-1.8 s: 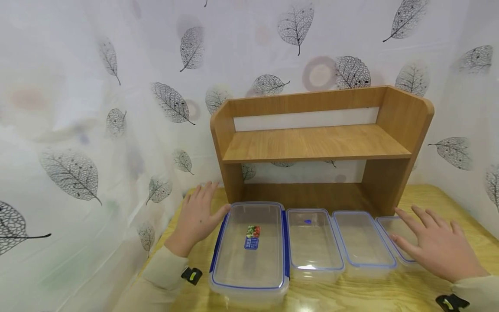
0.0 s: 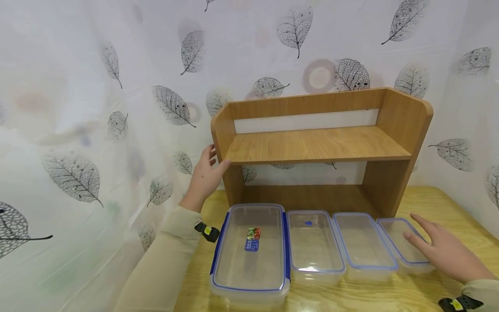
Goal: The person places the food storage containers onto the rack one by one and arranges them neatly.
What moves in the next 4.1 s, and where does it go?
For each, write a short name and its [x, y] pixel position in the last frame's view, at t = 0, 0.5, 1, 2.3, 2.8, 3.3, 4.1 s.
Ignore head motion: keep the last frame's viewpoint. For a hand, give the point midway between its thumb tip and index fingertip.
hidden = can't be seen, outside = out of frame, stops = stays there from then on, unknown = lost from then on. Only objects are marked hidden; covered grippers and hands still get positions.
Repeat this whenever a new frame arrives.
right hand: [409, 223] [410, 225] [411, 228] [419, 244] [419, 242] [415, 239] [421, 237]

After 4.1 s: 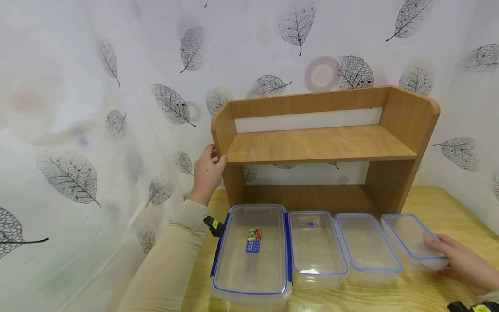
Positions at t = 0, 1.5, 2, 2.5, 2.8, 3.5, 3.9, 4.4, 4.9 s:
small clear container with blue-rimmed lid: [412, 240] hidden hidden [387, 167] [378, 160] [364, 147] stops

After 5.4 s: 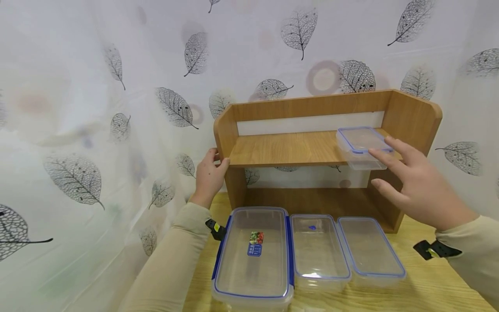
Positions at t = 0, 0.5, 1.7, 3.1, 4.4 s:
small clear container with blue-rimmed lid: [364, 147] [363, 147] [359, 141] [353, 137] [355, 136]
right hand: [371, 166] [371, 170] [364, 162] [358, 155] [368, 169]

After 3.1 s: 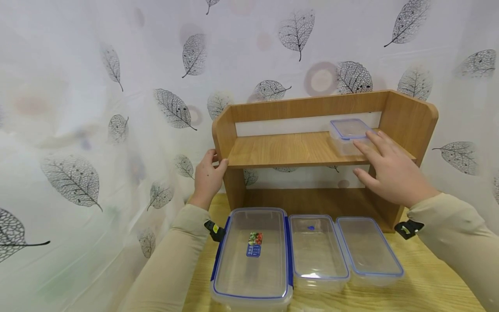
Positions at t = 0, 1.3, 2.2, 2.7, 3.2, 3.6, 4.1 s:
right hand: [356, 155] [365, 169] [374, 196] [376, 209] [378, 223] [381, 228] [379, 233]

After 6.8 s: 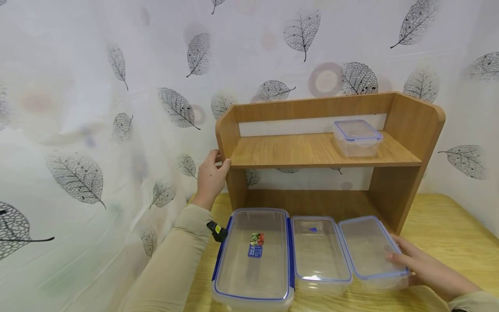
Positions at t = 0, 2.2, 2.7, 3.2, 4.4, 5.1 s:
medium clear container with blue-rimmed lid: [373, 250] hidden [358, 222] [347, 212] [315, 187] [303, 171]

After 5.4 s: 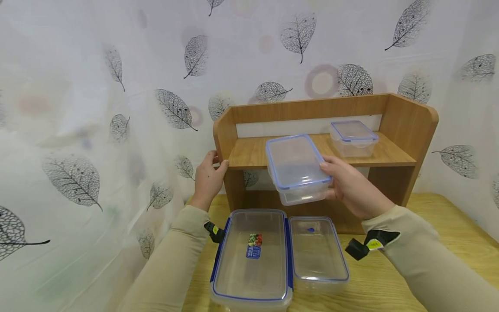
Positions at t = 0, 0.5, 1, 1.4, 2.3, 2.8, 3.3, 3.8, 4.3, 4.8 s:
medium clear container with blue-rimmed lid: [298, 168] [295, 163] [290, 157] [287, 153] [285, 151] stops
right hand: [315, 161] [312, 156] [309, 151] [305, 147] [303, 142] [305, 144] [301, 153] [292, 168] [288, 179] [287, 179]

